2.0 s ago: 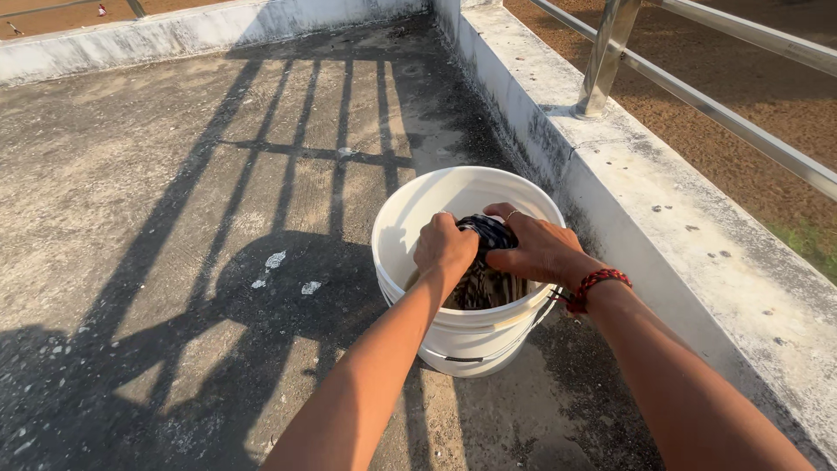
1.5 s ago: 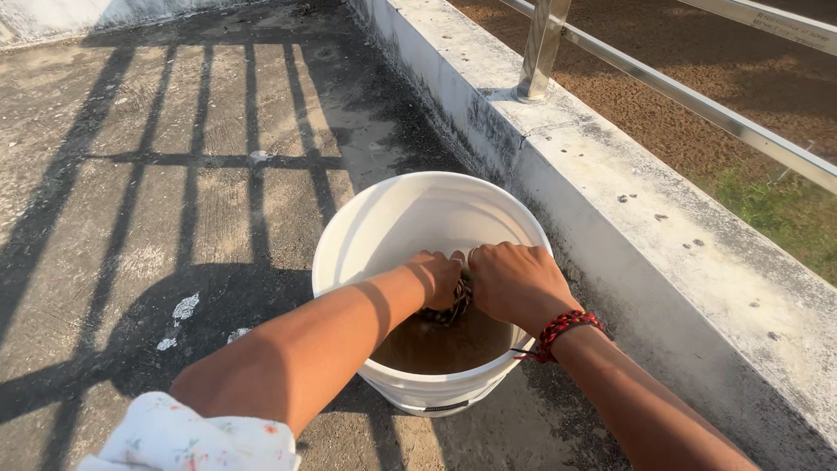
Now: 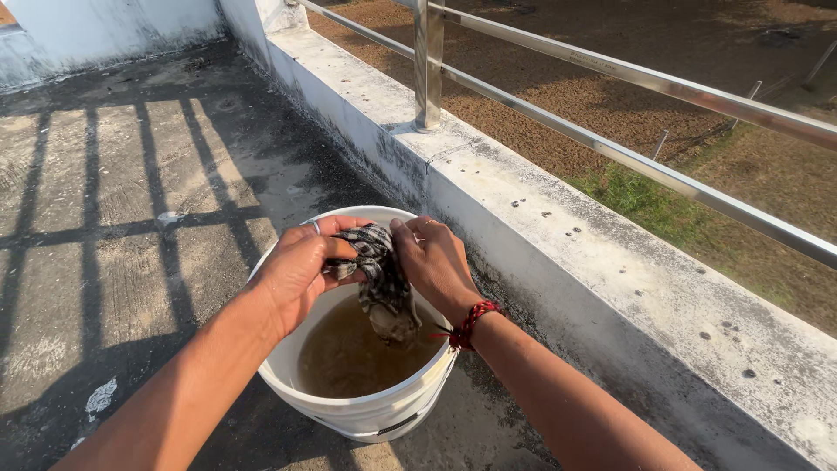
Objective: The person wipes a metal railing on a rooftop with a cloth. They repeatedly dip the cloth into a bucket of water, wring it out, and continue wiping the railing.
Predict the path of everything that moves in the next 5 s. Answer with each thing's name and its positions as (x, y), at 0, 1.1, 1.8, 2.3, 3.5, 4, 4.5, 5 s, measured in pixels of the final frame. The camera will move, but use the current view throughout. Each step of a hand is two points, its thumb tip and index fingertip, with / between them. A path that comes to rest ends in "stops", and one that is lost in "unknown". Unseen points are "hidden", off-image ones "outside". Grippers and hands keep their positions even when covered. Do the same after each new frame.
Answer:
black and white checkered cloth: (379, 272) (378, 235) (356, 242) (334, 250) (789, 207) outside (781, 294) (716, 281)
left hand: (353, 251)/(368, 228) (398, 217)/(388, 206) (362, 211)/(368, 215) (343, 240)/(354, 249) (735, 111)/(800, 162) outside/(831, 251) outside/(824, 190) (802, 179)/(778, 193)
right hand: (394, 221)/(398, 231) (371, 214)/(366, 213) (380, 215)/(368, 228) (368, 234)/(356, 250) (813, 181)/(803, 152) outside (759, 237)/(782, 212) (698, 222)/(707, 208)

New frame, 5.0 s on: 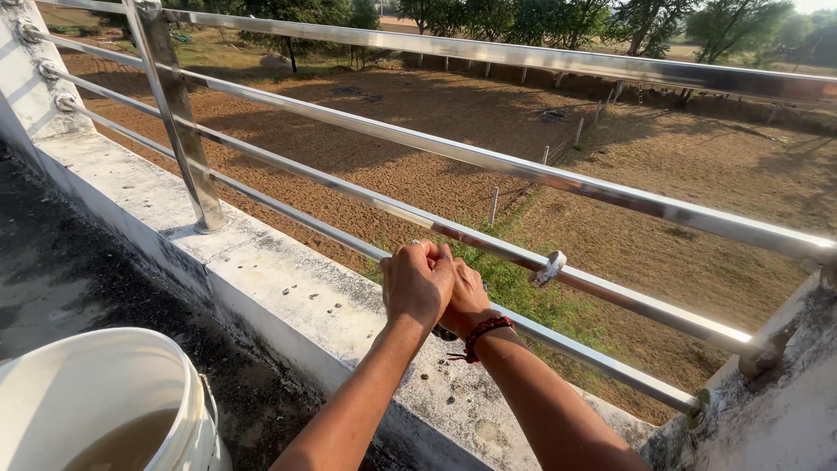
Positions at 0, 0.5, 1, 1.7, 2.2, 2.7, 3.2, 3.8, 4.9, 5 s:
black and white checkered cloth: (445, 330) (577, 334) (623, 354) (515, 302) (601, 346) (579, 346) (559, 346) (429, 261) (461, 292) (464, 307)
left hand: (448, 252)/(441, 262) (527, 287)/(526, 284) (488, 273)/(485, 266) (439, 266)/(433, 262) (505, 286)/(501, 283) (465, 258)/(440, 254) (511, 274)/(480, 274) (456, 270)/(422, 257) (419, 264)/(411, 290) (425, 278)/(445, 297)
right hand: (422, 286)/(430, 273) (581, 360)/(582, 313) (565, 341)/(556, 324) (439, 282)/(452, 262) (600, 379)/(578, 310) (437, 286)/(446, 264) (549, 309)/(572, 327) (429, 281)/(440, 265) (482, 253)/(477, 258) (488, 270)/(475, 276)

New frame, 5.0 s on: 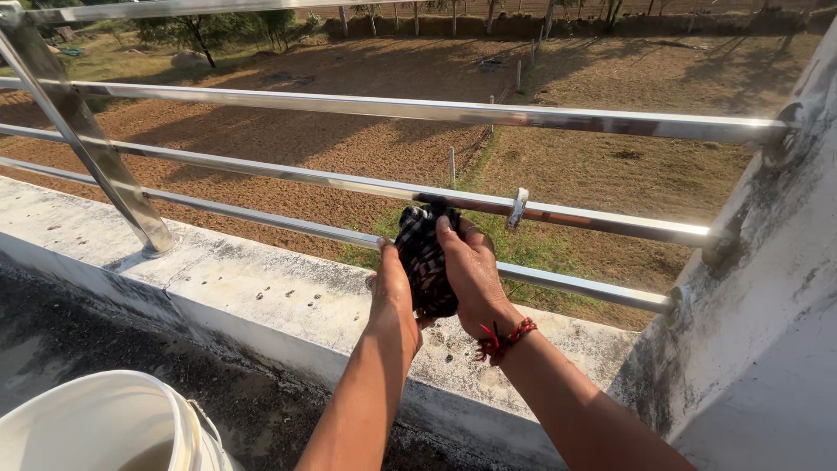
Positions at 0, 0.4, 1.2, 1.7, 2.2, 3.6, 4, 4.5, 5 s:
black and white checkered cloth: (426, 259) (545, 254) (388, 241) (511, 269) (456, 251) (376, 240) (291, 244) (394, 243) (298, 229)
left hand: (382, 239)/(407, 255) (490, 224)/(525, 245) (450, 208)/(443, 217) (457, 207)/(455, 223) (408, 211)/(404, 225) (336, 149)/(327, 154) (289, 152)/(295, 151) (303, 156)/(311, 148) (213, 146)/(222, 153)
right hand: (442, 217)/(432, 226) (559, 275)/(568, 244) (413, 248)/(428, 221) (511, 280)/(517, 245) (394, 247)/(398, 237) (376, 241)/(389, 228) (274, 214)/(284, 201) (396, 242)/(403, 222) (292, 218)/(312, 211)

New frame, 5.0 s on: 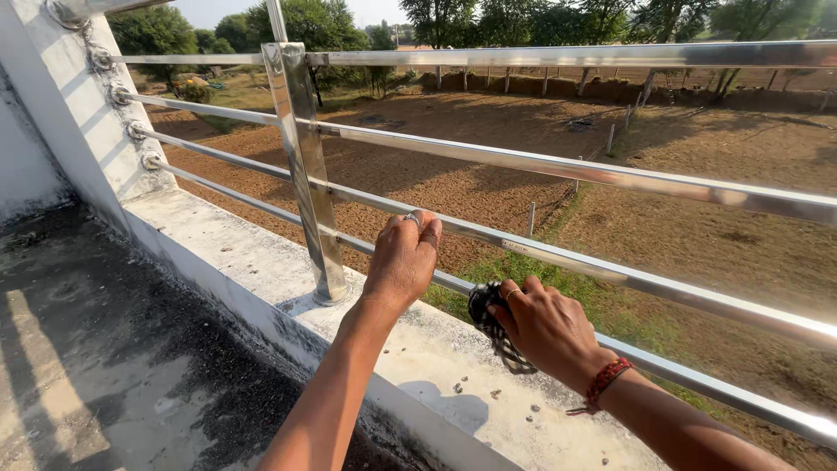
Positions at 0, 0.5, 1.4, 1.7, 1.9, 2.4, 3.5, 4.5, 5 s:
black and white checkered cloth: (496, 321) (351, 279) (510, 326) (500, 329) (430, 323) (538, 358) outside (486, 226) outside
left hand: (436, 219)/(433, 225) (333, 220)/(340, 229) (440, 214)/(436, 228) (469, 222)/(461, 232) (453, 231)/(446, 239) (556, 255)/(544, 271) (820, 207)/(804, 229) (663, 141)/(652, 172) (804, 219)/(781, 232)
right hand: (494, 307)/(511, 300) (338, 241)/(351, 247) (506, 308)/(516, 300) (482, 313)/(511, 305) (407, 271)/(415, 252) (521, 323)/(540, 319) outside (492, 238)/(494, 232) outside

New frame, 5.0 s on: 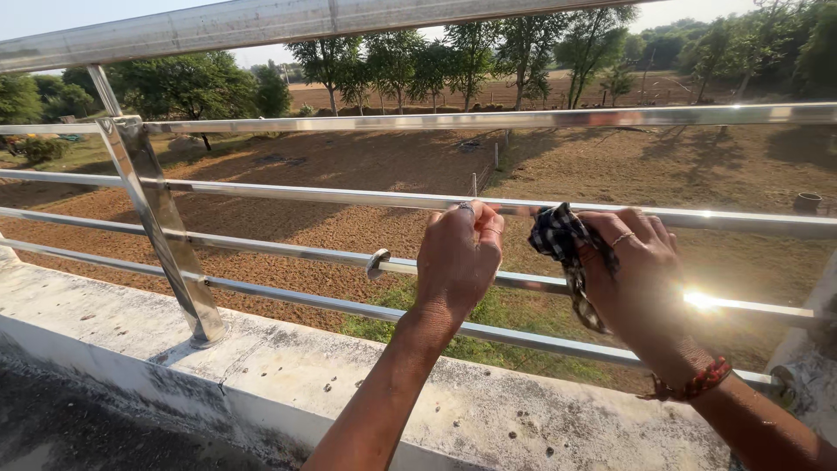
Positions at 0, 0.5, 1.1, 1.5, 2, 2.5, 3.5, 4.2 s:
black and white checkered cloth: (565, 249) (532, 294) (734, 319) (621, 308) (447, 273) (495, 294) (376, 253) (319, 257)
left hand: (495, 218)/(491, 228) (498, 234)/(503, 234) (661, 280)/(662, 282) (588, 257)/(591, 261) (375, 252)/(368, 242) (462, 277)/(425, 252) (348, 255)/(356, 248) (241, 252)/(253, 248)
right hand: (583, 242)/(583, 223) (459, 303)/(468, 271) (806, 391)/(758, 322) (649, 343)/(618, 287) (408, 298)/(395, 263) (516, 310)/(479, 272) (377, 273)/(363, 237) (271, 279)/(268, 254)

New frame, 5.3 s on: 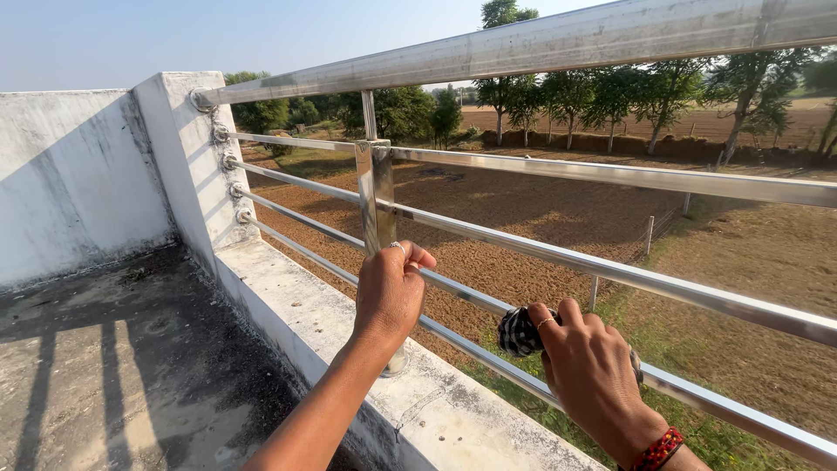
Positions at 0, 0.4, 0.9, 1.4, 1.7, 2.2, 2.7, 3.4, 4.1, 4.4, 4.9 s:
black and white checkered cloth: (526, 332) (489, 318) (454, 305) (591, 356) (788, 447) (590, 361) outside outside outside outside outside
left hand: (410, 264)/(428, 266) (403, 249)/(419, 252) (415, 265)/(436, 265) (524, 313)/(547, 308) (603, 329)/(632, 311) (708, 352)/(728, 340) (826, 455)/outside outside outside outside outside
right hand: (548, 341)/(533, 302) (404, 286)/(404, 261) (426, 288)/(442, 284) (612, 380)/(595, 333) outside/(807, 413) (621, 388)/(618, 350) outside outside outside outside outside

